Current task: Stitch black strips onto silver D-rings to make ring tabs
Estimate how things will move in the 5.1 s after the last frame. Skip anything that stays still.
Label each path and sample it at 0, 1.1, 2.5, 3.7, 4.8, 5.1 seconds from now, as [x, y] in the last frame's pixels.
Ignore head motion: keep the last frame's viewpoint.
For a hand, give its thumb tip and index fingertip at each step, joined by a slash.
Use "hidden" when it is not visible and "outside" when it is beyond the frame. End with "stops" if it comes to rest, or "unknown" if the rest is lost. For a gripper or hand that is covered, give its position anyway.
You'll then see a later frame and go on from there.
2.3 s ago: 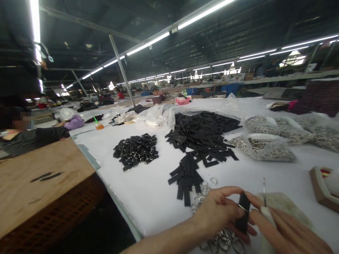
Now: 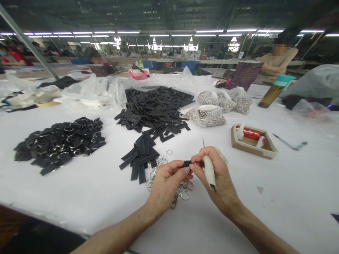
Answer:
awl with cream wrapped handle: [209, 169] [208, 170] [249, 151] [255, 146] [227, 155] [243, 154]
black strip with silver D-ring: [188, 164] [187, 165] [183, 167] [187, 167] [192, 174] [190, 175]
left hand: [191, 167]/[195, 167] [193, 168]/[195, 171] [190, 166]/[189, 170] [192, 168]/[194, 171] [194, 177]/[197, 183] [194, 176]/[195, 183]
right hand: [195, 165]/[198, 161] [193, 166]/[198, 163] [227, 152]/[229, 154] [227, 147]/[231, 151] [207, 162]/[211, 164] [216, 155]/[221, 159]

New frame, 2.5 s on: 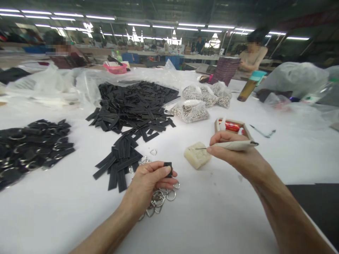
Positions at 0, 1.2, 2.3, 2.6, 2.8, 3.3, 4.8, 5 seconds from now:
awl with cream wrapped handle: [231, 146] [236, 140] [211, 152] [226, 150] [231, 148] [213, 176] [181, 194] [178, 198]
black strip with silver D-ring: [168, 169] [172, 169] [177, 175] [175, 176] [173, 177] [163, 171] hidden hidden
black fabric strip: hidden hidden hidden hidden hidden hidden [140, 163] [146, 160]
left hand: [175, 167]/[175, 171] [176, 169]/[179, 172] [180, 178]/[183, 184] [179, 177]/[181, 184] [177, 175]/[180, 183] [169, 169]/[171, 174] [141, 168]/[145, 165] [148, 165]/[150, 158]
right hand: [211, 149]/[213, 150] [211, 143]/[215, 147] [192, 161]/[196, 162] [200, 153]/[205, 157] [206, 146]/[209, 149] [196, 164]/[193, 159] [174, 190]/[170, 192] [175, 193]/[172, 197]

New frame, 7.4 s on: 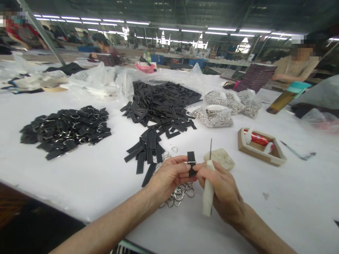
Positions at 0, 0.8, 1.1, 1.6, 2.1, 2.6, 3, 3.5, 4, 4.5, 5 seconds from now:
awl with cream wrapped handle: [209, 185] [220, 170] [219, 169] [222, 169] [219, 169] [216, 170] [217, 170] [217, 172] [249, 165] [270, 154] [255, 154]
black fabric strip: [192, 164] [196, 161] [196, 161] [199, 164] [196, 165] [195, 165] [195, 165] [195, 165] [193, 166] [192, 165] [195, 167]
silver D-ring: [192, 163] [199, 168] hidden hidden hidden hidden hidden hidden hidden hidden [195, 172]
left hand: [193, 167]/[193, 160] [202, 168]/[204, 166] [199, 166]/[202, 167] [200, 168]/[204, 171] [203, 171]/[207, 168] [201, 170]/[201, 172] [204, 169]/[202, 172] [201, 168]/[202, 172] [197, 164]/[198, 170] [198, 164]/[197, 169] [200, 167]/[200, 171]
right hand: [202, 176]/[196, 179] [205, 166]/[210, 163] [203, 167]/[209, 161] [204, 165]/[211, 163] [204, 167]/[210, 164] [201, 167]/[208, 165] [202, 166]/[207, 165] [202, 166]/[207, 165] [225, 154]/[222, 157] [241, 150]/[244, 156] [236, 156]/[236, 159]

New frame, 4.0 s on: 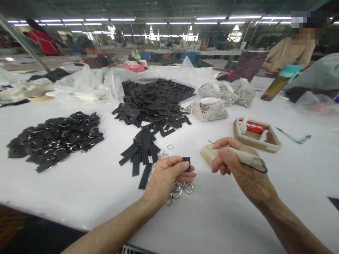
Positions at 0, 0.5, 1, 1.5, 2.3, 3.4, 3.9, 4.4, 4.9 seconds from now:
awl with cream wrapped handle: [241, 157] [262, 143] [248, 144] [250, 144] [240, 150] [256, 149] [243, 174] [224, 177] [221, 181]
black fabric strip: [186, 163] [186, 162] [189, 164] [190, 164] [195, 168] [191, 172] [181, 162] hidden hidden
silver D-ring: hidden hidden [190, 169] [191, 169] [196, 176] hidden hidden hidden hidden
left hand: [190, 161]/[193, 166] [192, 161]/[192, 165] [194, 163]/[195, 167] [194, 163]/[196, 167] [199, 171]/[203, 173] [197, 171]/[198, 177] [185, 163]/[185, 166] [94, 146]/[87, 135] [134, 162]/[133, 160]
right hand: [216, 149]/[214, 151] [234, 142]/[237, 148] [229, 149]/[230, 152] [229, 147]/[231, 151] [217, 152]/[224, 158] [228, 149]/[232, 150] [219, 162]/[219, 156] [212, 169]/[206, 160] [203, 171]/[201, 167]

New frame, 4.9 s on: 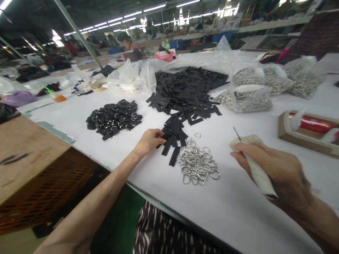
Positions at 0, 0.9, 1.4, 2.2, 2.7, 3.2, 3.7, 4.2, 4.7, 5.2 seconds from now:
awl with cream wrapped handle: [255, 168] [220, 182] [212, 176] [248, 147] [264, 149] [225, 159] [226, 161] [234, 163] [245, 150] [244, 146]
black fabric strip: [162, 139] [195, 130] [191, 129] [219, 159] [218, 150] [211, 140] [210, 141] [215, 142] [218, 140] [220, 140]
silver D-ring: hidden hidden hidden [230, 152] [219, 147] [211, 138] [210, 139] [215, 142] hidden hidden
left hand: [163, 141]/[162, 140] [198, 128]/[197, 128] [194, 129]/[195, 128] [223, 160]/[228, 166] [221, 151]/[220, 140] [213, 143]/[215, 137] [212, 145]/[215, 138] [215, 143]/[216, 142] [220, 142]/[222, 142] [226, 147]/[228, 148]
right hand: [235, 156]/[233, 152] [225, 178]/[219, 183] [217, 173]/[211, 177] [235, 148]/[237, 143] [242, 143]/[247, 140] [223, 154]/[214, 154] [225, 156]/[215, 155] [225, 152]/[221, 148] [229, 145]/[235, 142] [228, 146]/[235, 141]

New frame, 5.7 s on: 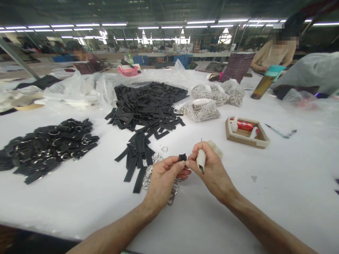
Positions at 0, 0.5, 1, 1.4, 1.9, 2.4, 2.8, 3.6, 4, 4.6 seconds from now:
awl with cream wrapped handle: [201, 158] [203, 160] [203, 161] [203, 162] [201, 164] [201, 163] [200, 163] [199, 164] [229, 148] [246, 138]
black fabric strip: [183, 158] [185, 160] [185, 161] [184, 162] [184, 162] [183, 161] [183, 161] [182, 161] [181, 164] [183, 166]
left hand: [187, 162]/[188, 164] [190, 164]/[191, 165] [189, 166]/[192, 160] [191, 169]/[197, 164] [189, 165]/[195, 165] [188, 164]/[192, 166] [188, 164]/[191, 168] [188, 164]/[189, 166] stops
right hand: [189, 161]/[195, 156] [191, 160]/[195, 155] [192, 160]/[195, 157] [192, 162]/[194, 158] [190, 163]/[193, 159] [189, 162]/[193, 158] [189, 163]/[193, 159] [188, 165]/[192, 160] [211, 143]/[206, 146] [222, 140]/[225, 145]

